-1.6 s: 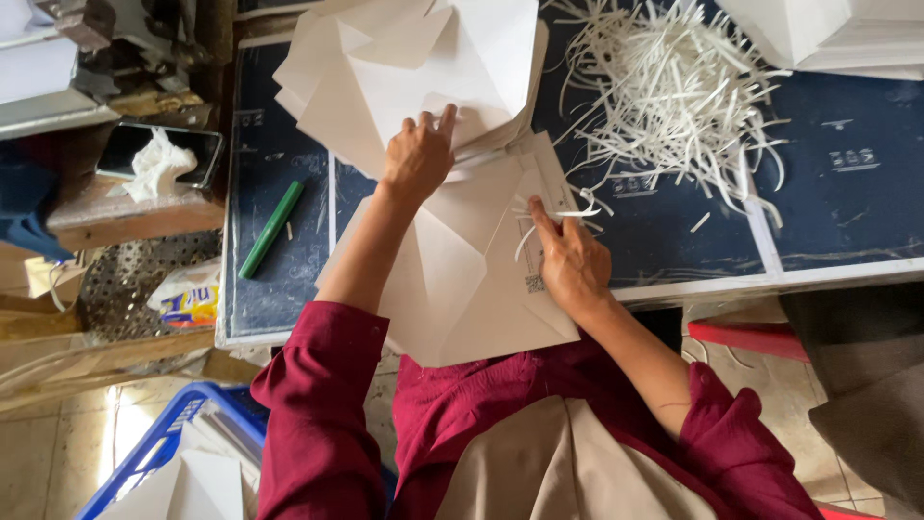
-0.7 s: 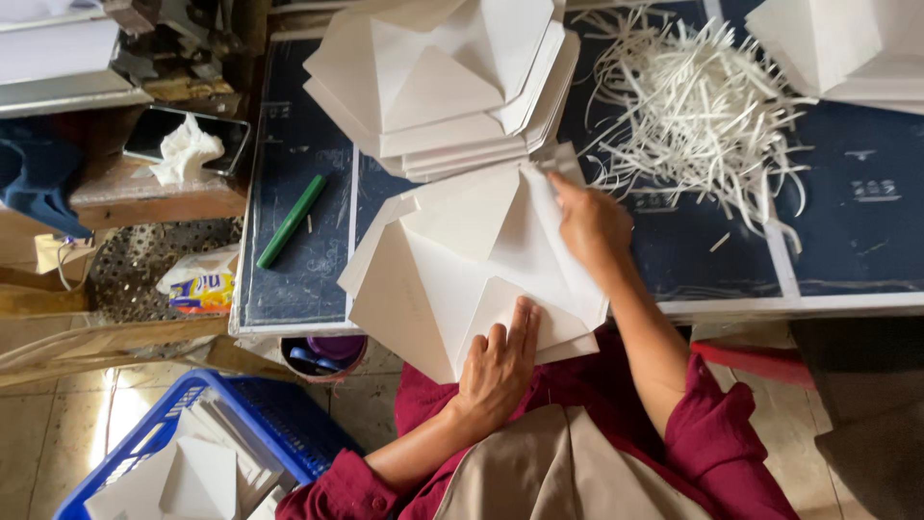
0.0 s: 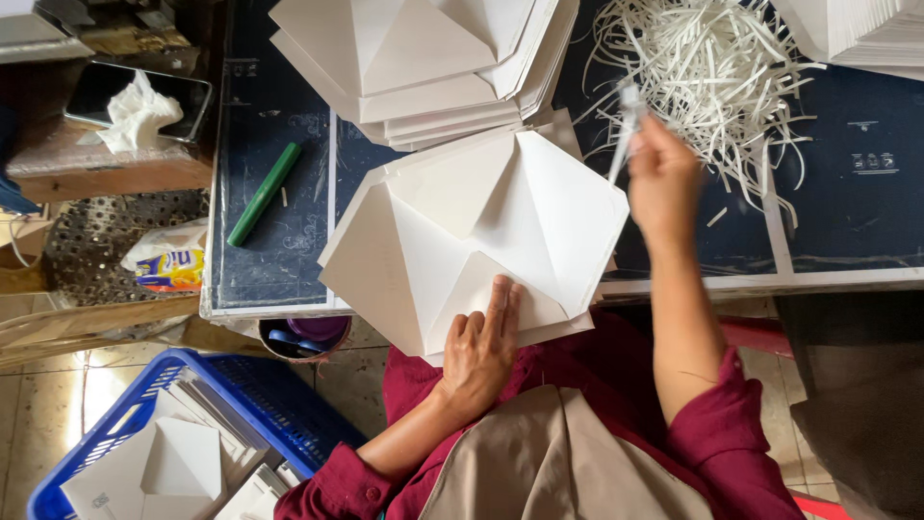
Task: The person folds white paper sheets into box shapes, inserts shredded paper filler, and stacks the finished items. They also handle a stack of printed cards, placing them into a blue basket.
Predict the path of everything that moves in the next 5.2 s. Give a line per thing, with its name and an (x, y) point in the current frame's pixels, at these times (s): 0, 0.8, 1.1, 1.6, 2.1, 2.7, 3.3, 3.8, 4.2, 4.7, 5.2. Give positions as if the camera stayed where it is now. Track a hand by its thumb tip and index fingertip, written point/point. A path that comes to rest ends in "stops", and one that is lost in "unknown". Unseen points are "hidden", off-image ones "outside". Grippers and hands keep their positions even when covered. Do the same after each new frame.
red craft knife: hidden hidden hidden (549, 221) hidden hidden (600, 289) (584, 251) (571, 223) (578, 226) (592, 248)
white paper envelope: (419, 29) (419, 29) (419, 29) (425, 11) (479, 202) (462, 258) (463, 223) (483, 228) (475, 232) (475, 232) hidden
white paper envelope: hidden hidden hidden hidden (421, 21) (421, 21) (421, 21) (421, 21) (421, 21) (454, 33) (493, 249)
bunch of white paper strips: (627, 123) (664, 186) (649, 194) (576, 200) (575, 174) (574, 144) (597, 258) (679, 171) (601, 192) (612, 198) (607, 164)
left hand: (495, 331)/(515, 296) (500, 323)/(509, 285) (518, 326)/(491, 239) (467, 115)/(430, 21) (471, 276)/(515, 236) (490, 339)/(518, 308) (475, 309)/(498, 283) (505, 304)/(488, 225) (490, 231)/(487, 187) (455, 119)/(473, 88) (505, 351)/(527, 334)
right hand: (633, 155)/(631, 127) (653, 228)/(615, 204) (606, 215)/(594, 190) (563, 243)/(525, 208) (557, 244)/(545, 227) (556, 184)/(533, 150) (615, 298)/(564, 287) (641, 211)/(631, 186) (575, 245)/(549, 214) (579, 241)/(556, 212) (635, 204)/(638, 188)

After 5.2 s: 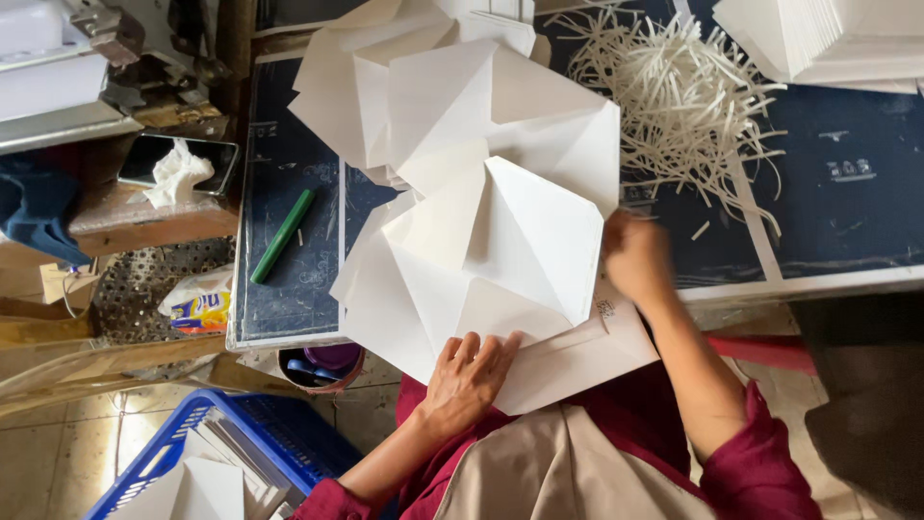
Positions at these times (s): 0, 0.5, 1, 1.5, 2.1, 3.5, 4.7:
red craft knife: (574, 263) (589, 283) (603, 303) hidden hidden (549, 244) hidden
white paper envelope: (476, 267) (453, 273) (466, 244) (466, 244) (479, 256) (475, 270) hidden
white paper envelope: (498, 116) (498, 116) (498, 116) (498, 116) (498, 116) (314, 89) (452, 257)
bunch of white paper strips: (582, 186) (578, 159) (602, 271) (708, 173) (770, 139) (580, 219) (597, 200)
left hand: (498, 364)/(517, 346) (502, 363)/(516, 341) (477, 332)/(485, 328) (483, 330)/(472, 304) (525, 349)/(506, 272) (464, 136)/(450, 138) (466, 318)/(478, 278)
right hand: (607, 220)/(609, 205) (541, 199)/(525, 177) (617, 313)/(567, 303) (668, 216)/(644, 185) (730, 164)/(716, 125) (557, 257)/(532, 229) (573, 250)/(551, 228)

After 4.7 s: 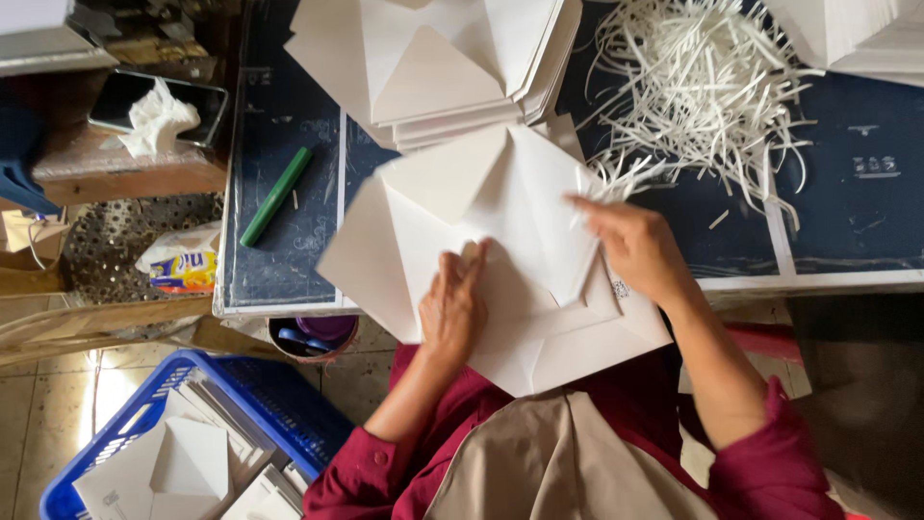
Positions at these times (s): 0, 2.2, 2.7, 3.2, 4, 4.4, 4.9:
red craft knife: hidden (832, 7) outside outside (736, 212) stops
white paper envelope: (462, 231) (457, 234) (468, 241) (470, 242) (472, 242) (461, 251) (454, 253)
left hand: (472, 296)/(488, 254) (490, 286)/(479, 249) (499, 296)/(491, 265) (503, 301)/(483, 238) (507, 297)/(469, 224) (474, 273)/(446, 220) (529, 224)/(510, 155)
right hand: (592, 232)/(571, 207) (777, 35)/outside unknown

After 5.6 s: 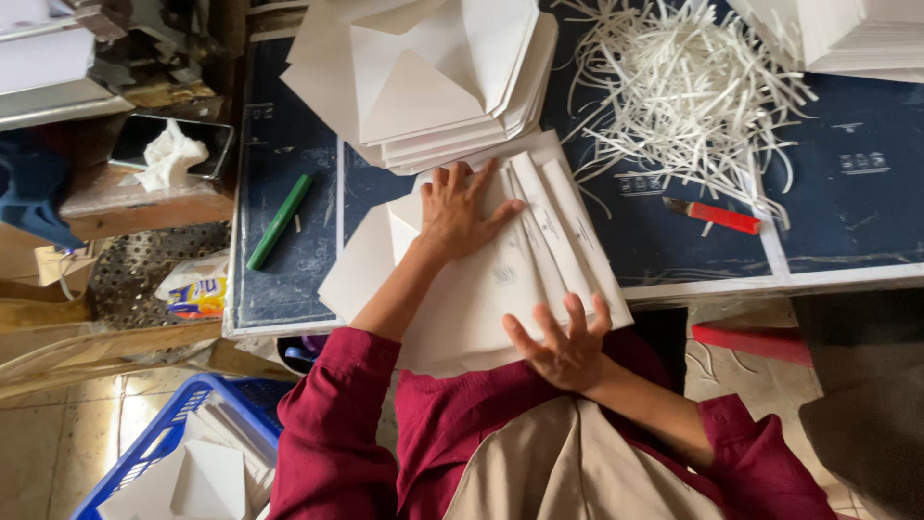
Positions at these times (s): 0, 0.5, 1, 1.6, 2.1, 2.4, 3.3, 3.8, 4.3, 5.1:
stack of folded white envelopes: (484, 260) (486, 264) (473, 291) (624, 140) (499, 236) (588, 172) (538, 172) (521, 188) (529, 173) (427, 242)
left hand: (524, 215)/(498, 171) (515, 205)/(468, 158) (434, 219)/(433, 171) (429, 210)/(416, 159) (453, 228)/(441, 195) (454, 232)/(394, 163) (478, 240)/(427, 202) (521, 260)/(464, 202) (480, 262)/(413, 201) (454, 358)/(451, 326)
right hand: (524, 340)/(506, 330) (534, 339)/(517, 322) (544, 308)/(531, 297) (623, 231)/(655, 201) (555, 316)/(571, 258) (623, 267)/(638, 228) (568, 247)/(595, 238) (553, 240)/(591, 223) (555, 239)/(595, 222) (461, 370)/(466, 344)

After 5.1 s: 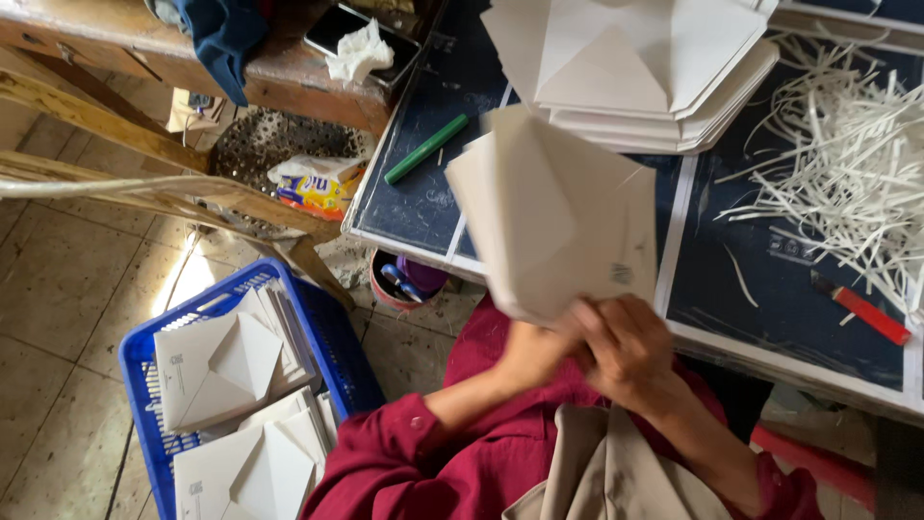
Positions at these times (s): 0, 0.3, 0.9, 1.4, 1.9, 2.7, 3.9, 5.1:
red craft knife: (863, 311) (863, 311) (863, 311) (863, 311) (863, 311) (863, 311) (863, 311) (838, 296)
stack of folded white envelopes: (556, 217) (419, 265) (131, 366) (252, 334) stops
left hand: (582, 328)/(578, 300) (335, 327)/(349, 308) (124, 411)/(122, 415) (306, 336)/(310, 325) (539, 285)/(550, 297) (435, 292)/(455, 293) (631, 329)/(625, 326) (669, 142)/(665, 57)
right hand: (576, 343)/(587, 322) (600, 364)/(594, 350) (694, 352)/(686, 349) (720, 381)/(695, 367) (747, 358)/(702, 347) (883, 399)/(827, 385) (719, 360)/(719, 354) (848, 314)/(881, 293)

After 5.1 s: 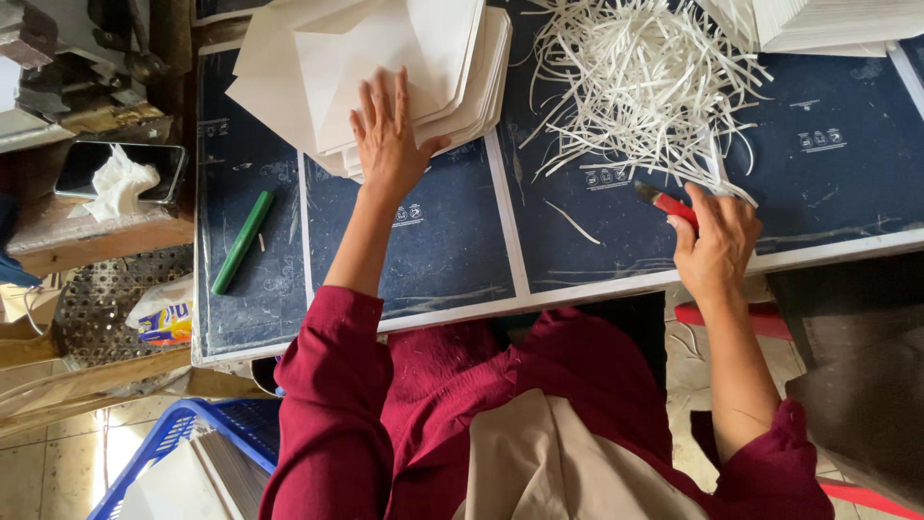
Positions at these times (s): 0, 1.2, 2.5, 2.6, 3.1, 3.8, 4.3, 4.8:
red craft knife: (668, 204) hidden (585, 268) (585, 267) (587, 266) (588, 264) hidden hidden
white paper envelope: (361, 65) (450, 269) (441, 248) (441, 249) (451, 235) (454, 232) (453, 230) (473, 238)
left hand: (456, 141)/(406, 71) (540, 344)/(527, 283) (506, 334)/(505, 276) (504, 331)/(504, 275) (525, 325)/(515, 259) (511, 301)/(516, 258) (510, 301)/(513, 258) (511, 298)/(488, 225)
right hand: (674, 222)/(687, 195) (557, 220)/(541, 188) (592, 285)/(552, 272) (594, 268)/(555, 255) (633, 237)/(607, 215) (598, 277)/(569, 250) (603, 233)/(569, 223) (607, 219)/(596, 209)

